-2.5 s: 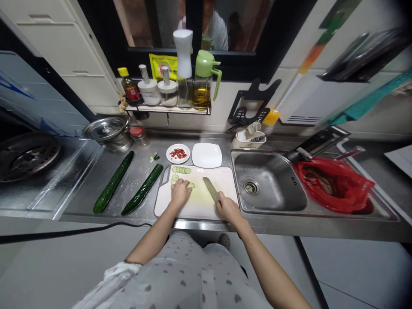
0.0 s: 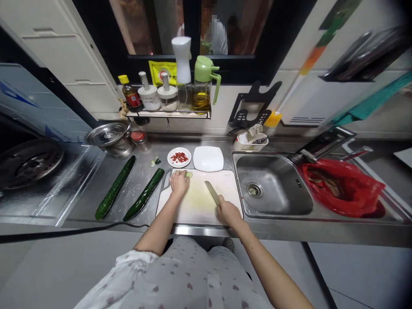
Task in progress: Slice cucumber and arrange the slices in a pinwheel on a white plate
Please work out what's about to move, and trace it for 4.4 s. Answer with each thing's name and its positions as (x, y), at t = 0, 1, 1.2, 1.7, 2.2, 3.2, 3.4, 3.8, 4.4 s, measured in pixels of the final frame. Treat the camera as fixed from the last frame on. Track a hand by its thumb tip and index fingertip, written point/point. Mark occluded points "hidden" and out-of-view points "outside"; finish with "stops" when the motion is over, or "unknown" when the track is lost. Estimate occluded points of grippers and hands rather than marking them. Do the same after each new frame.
pale green kitchen knife: (214, 195) (214, 195) (214, 195) (207, 202) (207, 204) (204, 201) stops
round cucumber slice: (189, 174) (194, 190) stops
left hand: (188, 177)/(186, 171) (190, 189)/(192, 187) stops
right hand: (220, 207)/(219, 201) (221, 207)/(219, 201) (221, 207)/(218, 200) (219, 214)/(215, 210) (217, 215)/(213, 211) (215, 210)/(209, 206) stops

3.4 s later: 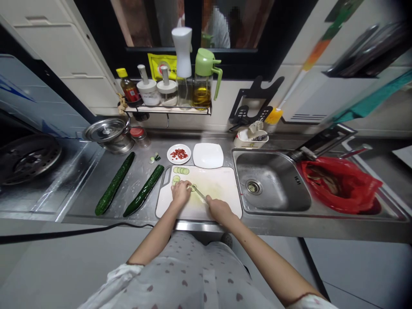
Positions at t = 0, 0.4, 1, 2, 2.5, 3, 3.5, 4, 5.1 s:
pale green kitchen knife: (203, 197) (202, 196) (202, 196) (203, 192) (211, 193) (214, 190) stops
round cucumber slice: (194, 188) (194, 188) (194, 188) (194, 187) (193, 187) (194, 189) (178, 189) (176, 187) hidden
left hand: (190, 188)/(191, 185) (190, 188)/(191, 185) (190, 188)/(190, 185) (190, 187)/(191, 185) (191, 187)/(191, 185) (191, 188)/(192, 189) (176, 189)/(177, 188) (172, 188)/(173, 187) (184, 172)/(184, 170)
right hand: (214, 205)/(208, 201) (213, 204)/(207, 200) (213, 205)/(207, 200) (213, 198)/(209, 195) (218, 203)/(216, 199) stops

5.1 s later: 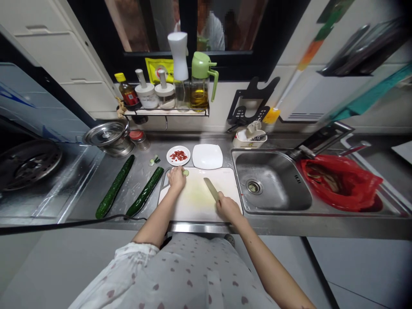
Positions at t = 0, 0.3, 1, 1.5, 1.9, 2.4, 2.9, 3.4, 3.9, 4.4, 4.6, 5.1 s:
pale green kitchen knife: (213, 191) (213, 191) (210, 197) (207, 203) (207, 203) (206, 202) (204, 200) (204, 199) (203, 199) (203, 197) stops
round cucumber slice: (185, 173) (192, 179) (194, 191) stops
left hand: (184, 174)/(184, 172) (189, 180)/(189, 177) (188, 189)/(191, 187) stops
right hand: (220, 202)/(218, 198) (220, 202)/(218, 197) (220, 208)/(218, 205) (220, 215)/(216, 210) (219, 215)/(215, 211) (218, 216)/(212, 210) (215, 212)/(210, 207) (214, 210)/(209, 205) (214, 209)/(208, 204) (215, 207)/(209, 202) (215, 203)/(209, 201) (217, 199)/(212, 198)

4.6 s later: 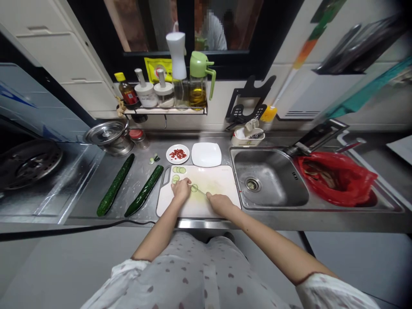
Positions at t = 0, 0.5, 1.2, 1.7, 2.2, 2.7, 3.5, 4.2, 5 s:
pale green kitchen knife: (203, 192) (204, 191) (215, 186) stops
round cucumber slice: (194, 188) (195, 188) (196, 187) (195, 193) (177, 190) (175, 189) hidden hidden (174, 190)
round cucumber slice: (183, 170) (183, 170) (183, 170) (183, 170) (183, 170) (183, 170) (183, 169) (193, 188) (195, 189)
left hand: (189, 185)/(190, 184) (189, 185)/(191, 183) (194, 187)/(193, 185) (192, 191)/(192, 192) (172, 190)/(173, 188) (171, 189)/(171, 186) (182, 172)/(181, 168) (194, 185)/(196, 187) (196, 191)/(196, 186)
right hand: (214, 199)/(209, 197) (216, 196)/(211, 194) (224, 196)/(222, 194) stops

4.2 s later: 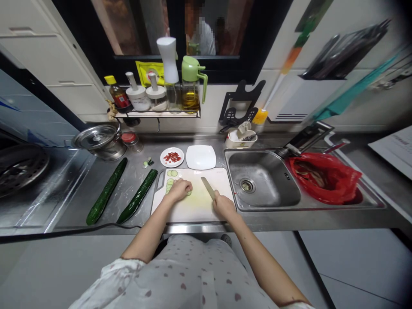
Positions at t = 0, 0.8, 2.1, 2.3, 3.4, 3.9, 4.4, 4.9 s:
pale green kitchen knife: (210, 190) (210, 190) (201, 202) (200, 202) (197, 199) stops
right hand: (217, 201)/(215, 195) (217, 201)/(215, 196) (211, 214)/(207, 208) (211, 214)/(207, 209) (208, 209)/(203, 204) (207, 207)/(201, 202) (208, 208)/(202, 203) (207, 202)/(204, 199)

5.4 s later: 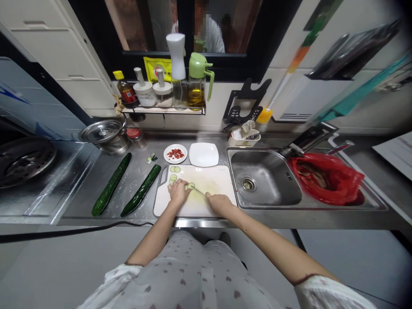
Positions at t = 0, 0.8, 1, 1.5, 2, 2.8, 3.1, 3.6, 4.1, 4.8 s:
pale green kitchen knife: (201, 192) (217, 186) stops
round cucumber slice: (191, 186) (192, 186) (192, 186) (194, 193) (176, 191) (173, 192) hidden hidden hidden hidden
round cucumber slice: (177, 170) (177, 170) (177, 170) (177, 170) (177, 170) (177, 170) (177, 170) (178, 169) (183, 172) (193, 186)
left hand: (190, 188)/(189, 185) (192, 187)/(190, 184) (191, 187)/(190, 184) (192, 192)/(192, 192) (173, 191)/(172, 190) (170, 190)/(170, 187) (175, 178)/(173, 174) (178, 170)/(175, 167) (180, 173)/(181, 170) (193, 185)/(197, 187)
right hand: (213, 200)/(208, 197) (222, 196)/(221, 192) (222, 195)/(221, 191) stops

